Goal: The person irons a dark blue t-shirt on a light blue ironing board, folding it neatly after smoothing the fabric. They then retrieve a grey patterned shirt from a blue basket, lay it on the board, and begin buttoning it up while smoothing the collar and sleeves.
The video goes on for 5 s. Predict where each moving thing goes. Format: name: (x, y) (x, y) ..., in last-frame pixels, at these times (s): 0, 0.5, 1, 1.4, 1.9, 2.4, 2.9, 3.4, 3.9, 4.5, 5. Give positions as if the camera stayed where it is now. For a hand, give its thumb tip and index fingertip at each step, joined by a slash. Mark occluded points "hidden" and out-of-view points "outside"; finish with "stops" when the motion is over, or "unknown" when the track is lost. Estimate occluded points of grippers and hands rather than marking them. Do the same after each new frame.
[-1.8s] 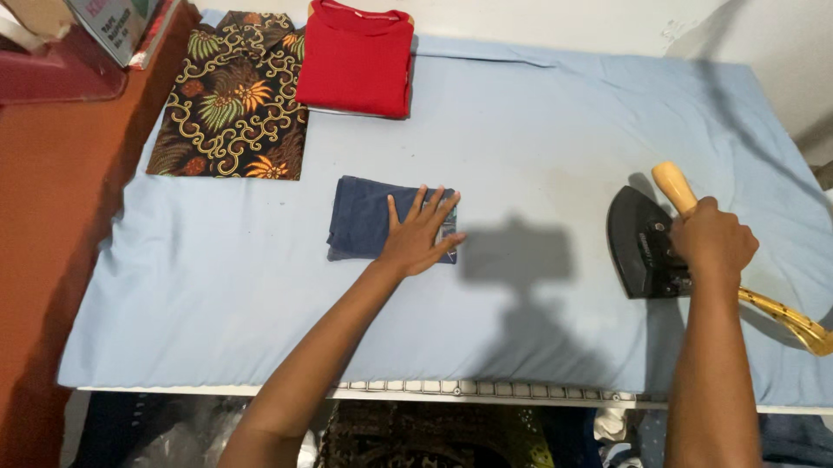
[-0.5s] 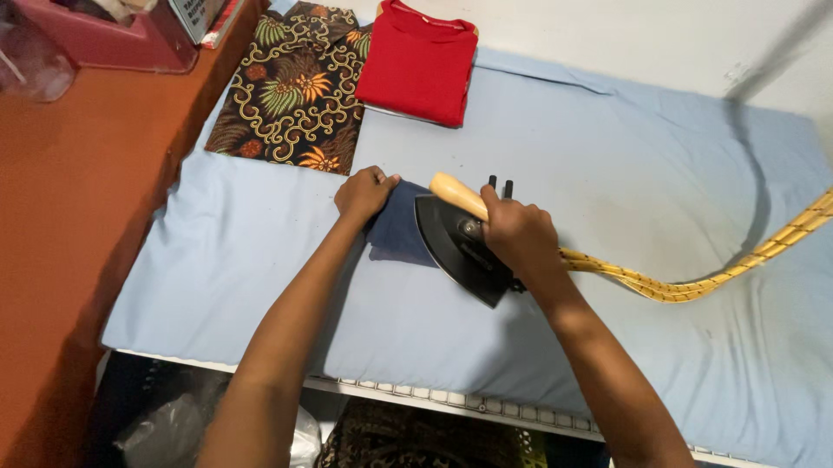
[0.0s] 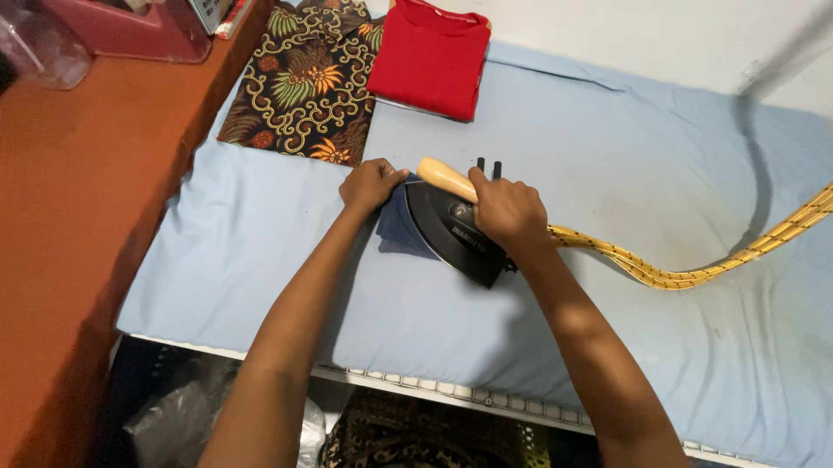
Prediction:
black iron with wooden handle: (459, 227) (459, 248) (470, 231) (461, 220) (447, 233) (452, 237) (460, 219) (472, 245) (519, 247) (629, 265) (659, 272)
dark blue printed t-shirt: (402, 224) (412, 212) (407, 217) (407, 216) (388, 208) (387, 209) (397, 206) (400, 207) (432, 208) (450, 216) (458, 208)
left hand: (408, 174)/(390, 184) (406, 169)/(387, 183) (404, 171)/(390, 184) (400, 170)/(387, 183) (387, 159)/(376, 173) (391, 160)/(378, 171) (396, 158)/(383, 171) (391, 158)/(379, 168) (393, 160)/(382, 169) (451, 159)/(467, 142) (505, 184)/(511, 171)
right hand: (489, 199)/(481, 183) (488, 226)/(486, 220) (495, 207)/(490, 193) (488, 187)/(490, 177) (474, 197)/(478, 181) (475, 199)/(472, 178) (486, 176)/(485, 163) (497, 201)/(492, 185) (558, 209)/(556, 208) (621, 231)/(652, 200) (504, 241)/(516, 244)

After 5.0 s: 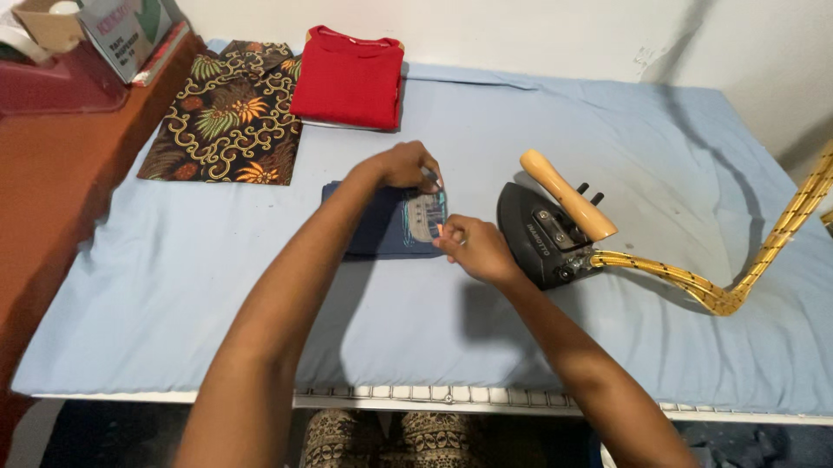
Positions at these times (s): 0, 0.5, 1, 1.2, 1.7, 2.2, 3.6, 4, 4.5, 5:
black iron with wooden handle: (552, 227) (552, 227) (552, 227) (548, 240) (498, 220) (466, 189) (442, 219) (428, 227) (418, 214) (445, 245)
dark blue printed t-shirt: (391, 221) (460, 190) (439, 208) (443, 212) (433, 214) (422, 205) (412, 209) (434, 171) (434, 171) (432, 187)
left hand: (432, 194)/(438, 183) (433, 127)/(437, 110) (413, 256)/(412, 250) (413, 223)/(410, 217) (427, 207)/(418, 177) (414, 175)/(397, 159) (403, 181)/(401, 157) (387, 173)/(386, 153) (379, 160)/(378, 144) (408, 183)/(402, 157)
right hand: (434, 242)/(448, 245) (507, 132)/(504, 128) (492, 254)/(489, 256) (558, 218)/(572, 195) (516, 207)/(534, 199) (488, 181)/(498, 164) (470, 213)/(465, 196) (452, 215)/(454, 205) (434, 206)/(438, 188) (473, 239)/(478, 227)

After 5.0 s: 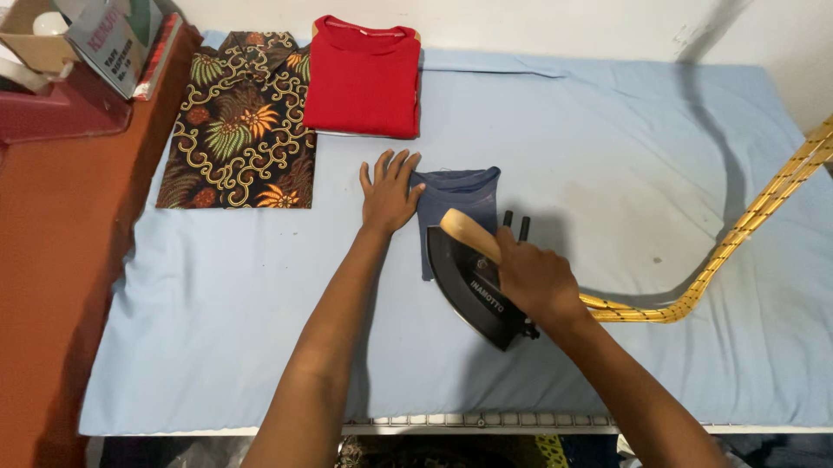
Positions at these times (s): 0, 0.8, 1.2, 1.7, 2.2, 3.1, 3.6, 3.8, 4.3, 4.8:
black iron with wooden handle: (478, 277) (496, 232) (503, 264) (508, 222) (465, 245) (505, 298) (620, 257) (618, 247) stops
dark blue printed t-shirt: (458, 204) (444, 223) (449, 216) (448, 219) (451, 203) (458, 218) (458, 218) (458, 218) (452, 219) (436, 204)
left hand: (425, 186)/(416, 155) (421, 183)/(417, 158) (415, 174)/(417, 159) (413, 175)/(415, 161) (410, 173)/(408, 153) (415, 178)/(405, 151) (418, 195)/(388, 166) (436, 231)/(394, 187) (434, 237)/(415, 227) (413, 229)/(405, 199)
right hand: (504, 261)/(509, 247) (519, 216)/(528, 205) (540, 248)/(542, 239) (536, 209)/(544, 195) (495, 226)/(491, 206) (538, 281)/(538, 268) (660, 229)/(674, 216) (571, 234)/(615, 206) (472, 250)/(498, 230) (464, 202)/(462, 210)

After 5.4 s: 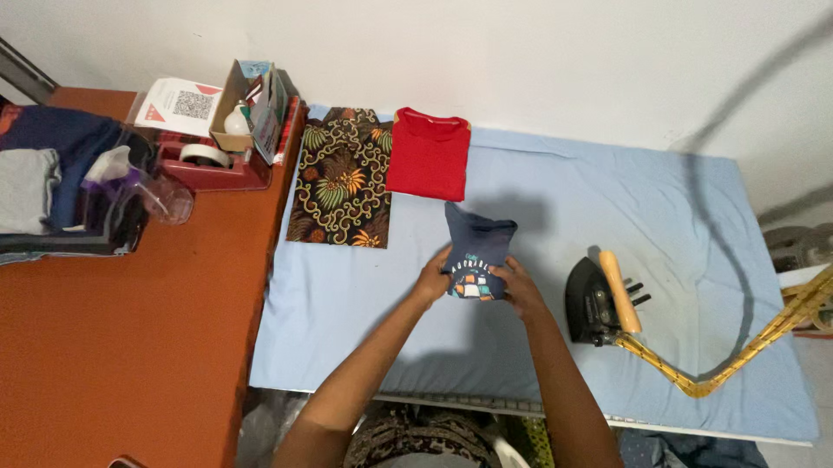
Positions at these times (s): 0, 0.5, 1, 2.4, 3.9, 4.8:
dark blue printed t-shirt: (476, 255) (439, 187) (432, 149) (432, 141) stops
left hand: (449, 281)/(455, 245) (414, 212)/(410, 185) (404, 184)/(394, 171) (465, 227)/(459, 202) outside outside
right hand: (491, 269)/(492, 258) (452, 201)/(467, 182) (447, 184)/(455, 168) (466, 237)/(473, 212) outside outside

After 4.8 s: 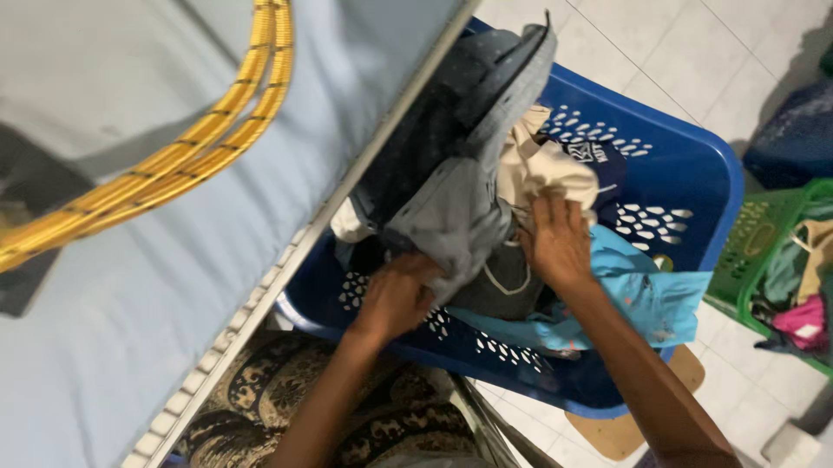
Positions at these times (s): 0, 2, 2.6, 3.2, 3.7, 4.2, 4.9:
grey patterned shirt: (456, 169) outside outside outside outside outside outside

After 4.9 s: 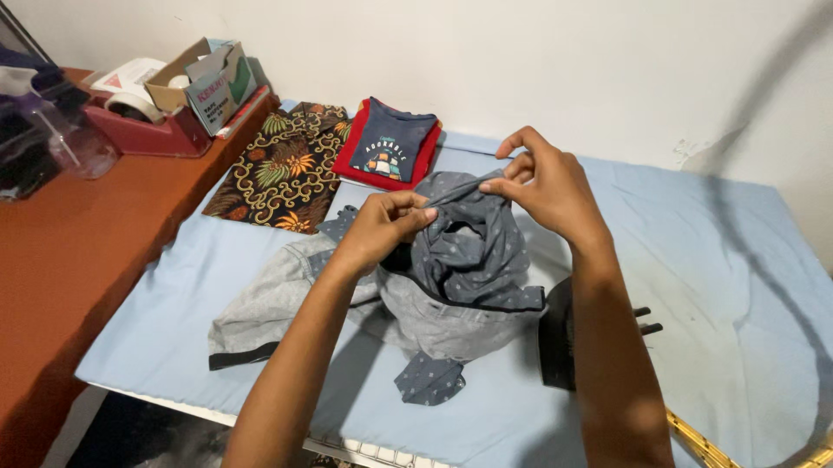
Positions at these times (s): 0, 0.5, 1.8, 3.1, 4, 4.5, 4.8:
grey patterned shirt: (436, 273) (426, 272) (378, 253) (358, 289) (396, 281) (383, 245) (407, 245)
left hand: (432, 212)/(430, 212) (435, 197)/(430, 202) (317, 206)/(301, 163) (250, 247)/(250, 237) (390, 276)/(380, 241) (341, 166)/(362, 170) (375, 163)/(368, 152)
right hand: (479, 185)/(500, 156) (466, 237)/(476, 219) (397, 305)/(411, 276) (396, 299)/(399, 281) (475, 209)/(483, 209) (368, 285)/(400, 286) (438, 210)/(437, 237)

